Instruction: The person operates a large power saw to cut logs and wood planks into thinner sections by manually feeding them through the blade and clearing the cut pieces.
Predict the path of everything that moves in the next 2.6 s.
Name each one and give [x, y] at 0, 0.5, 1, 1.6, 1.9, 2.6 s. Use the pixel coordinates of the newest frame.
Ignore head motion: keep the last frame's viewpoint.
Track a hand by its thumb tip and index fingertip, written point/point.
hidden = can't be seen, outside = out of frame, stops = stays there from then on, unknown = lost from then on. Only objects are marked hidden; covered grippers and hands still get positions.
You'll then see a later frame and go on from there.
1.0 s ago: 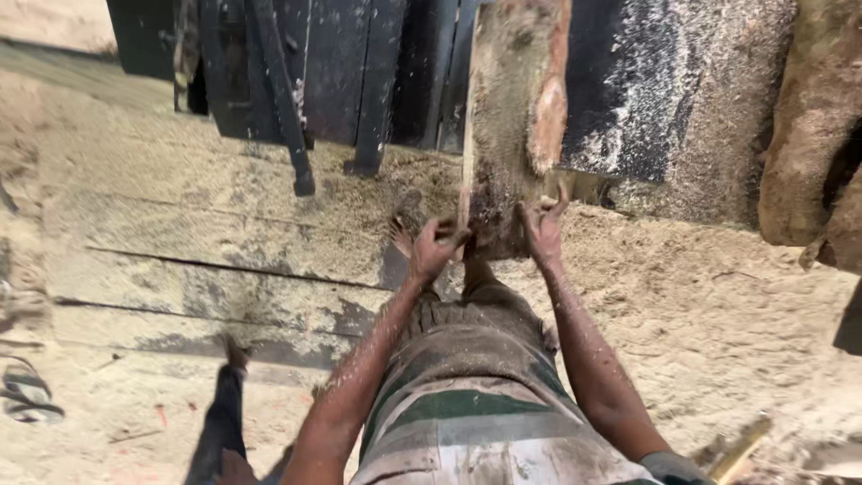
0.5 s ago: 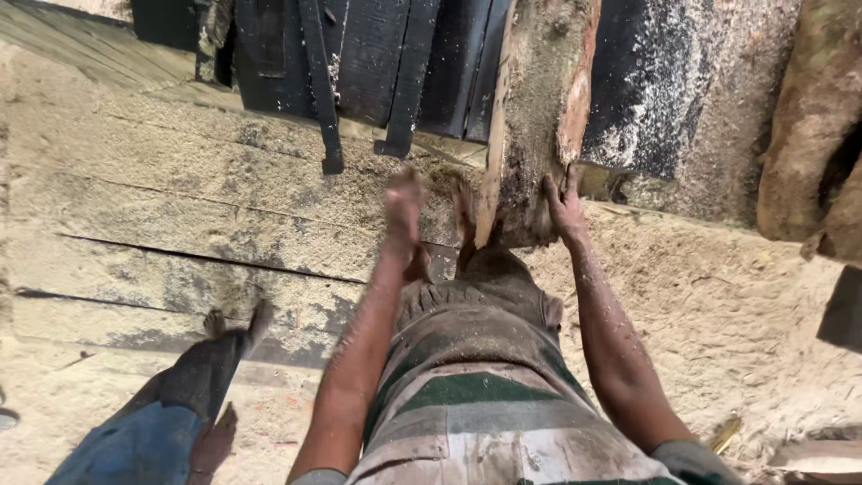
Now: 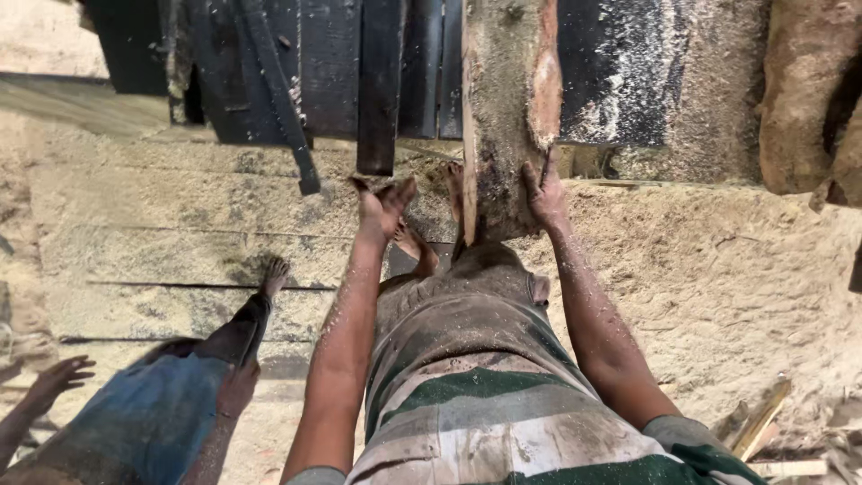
bark-covered log slab: [509, 101] [503, 120] [468, 128] [471, 55] [475, 30] outside
long dark metal guide plate: [381, 84] [401, 46] stops
left hand: [348, 173]/[392, 175] [458, 206]/[461, 205] [437, 234]/[401, 207] [446, 152]/[413, 112] [450, 116]/[416, 77] [421, 144]/[438, 100]
right hand: [525, 164]/[560, 139] [503, 146]/[546, 118] [464, 165]/[505, 123] [465, 106]/[508, 66] [470, 70]/[514, 32] [492, 145]/[502, 108]

